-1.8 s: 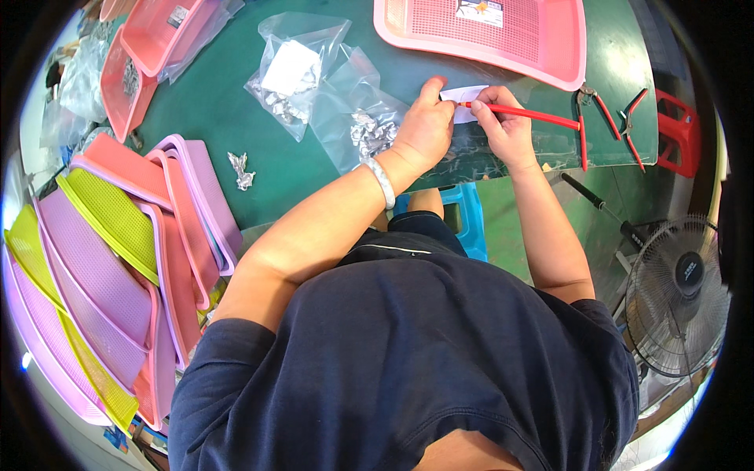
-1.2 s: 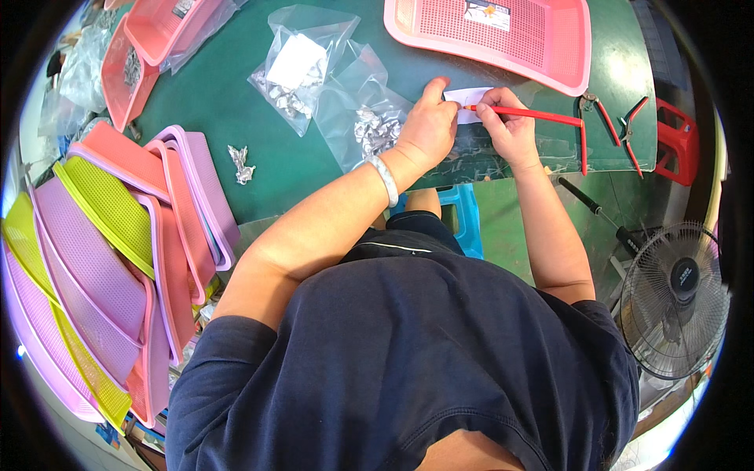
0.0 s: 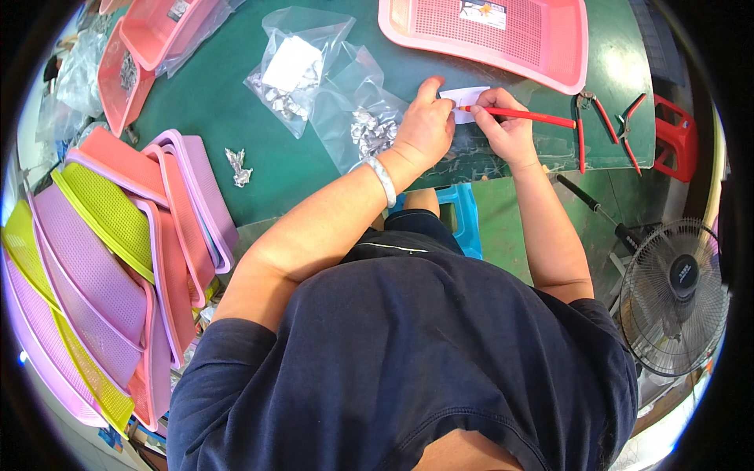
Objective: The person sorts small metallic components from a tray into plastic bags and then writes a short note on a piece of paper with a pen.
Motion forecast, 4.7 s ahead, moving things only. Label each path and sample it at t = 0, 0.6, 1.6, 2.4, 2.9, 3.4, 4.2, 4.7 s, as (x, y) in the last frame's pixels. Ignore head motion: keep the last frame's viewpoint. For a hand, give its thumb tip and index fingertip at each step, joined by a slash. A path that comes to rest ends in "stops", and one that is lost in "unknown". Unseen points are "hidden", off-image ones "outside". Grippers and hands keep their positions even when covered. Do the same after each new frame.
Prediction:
left hand: (450, 117)/(453, 107) (450, 116)/(451, 102) (445, 113)/(446, 100) stops

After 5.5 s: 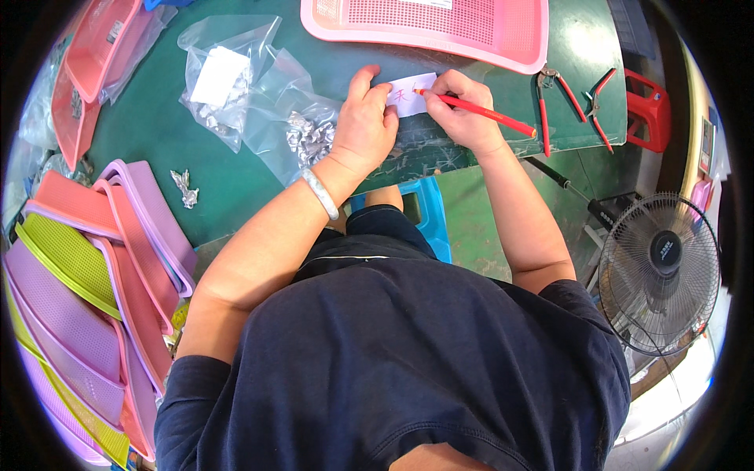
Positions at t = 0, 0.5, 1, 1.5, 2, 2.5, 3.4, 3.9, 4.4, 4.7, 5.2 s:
red pen: (476, 110) (477, 109) (480, 111) (482, 111) (485, 111) (495, 113) (481, 108) (508, 136) outside outside outside
small white paper note: (410, 94) (410, 94) (410, 94) (412, 94) (413, 93) (413, 94) (409, 93) (408, 98) (329, 107) (190, 132) (277, 70)
left hand: (387, 108)/(388, 86) (387, 108)/(388, 86) (387, 108)/(388, 86) (398, 107)/(393, 84) (401, 108)/(394, 84) (395, 106)/(392, 83) (395, 108)/(391, 85) (391, 115)/(391, 87) (308, 123)/(302, 92) (181, 146)/(181, 142) (249, 82)/(256, 70)
right hand: (424, 97)/(436, 97) (427, 97)/(439, 100) (432, 95)/(444, 98) (433, 97)/(444, 99) (433, 100)/(446, 103) (442, 101)/(453, 101) (431, 99)/(440, 98) (461, 126)/(461, 116) outside outside outside

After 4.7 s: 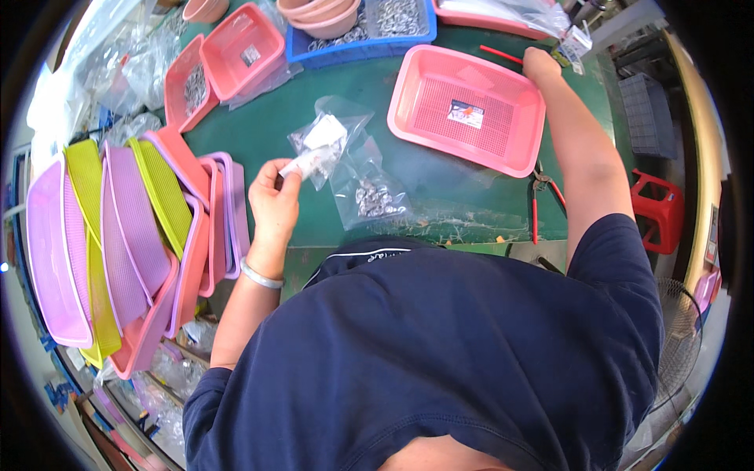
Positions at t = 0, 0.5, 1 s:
small white paper note: (306, 162) (364, 145) (367, 171)
left hand: (298, 168)/(298, 166) (345, 147)/(350, 140) (369, 152)/(374, 153)
right hand: (530, 61)/(528, 60) (452, 79)/(446, 69) (410, 120)/(399, 106)

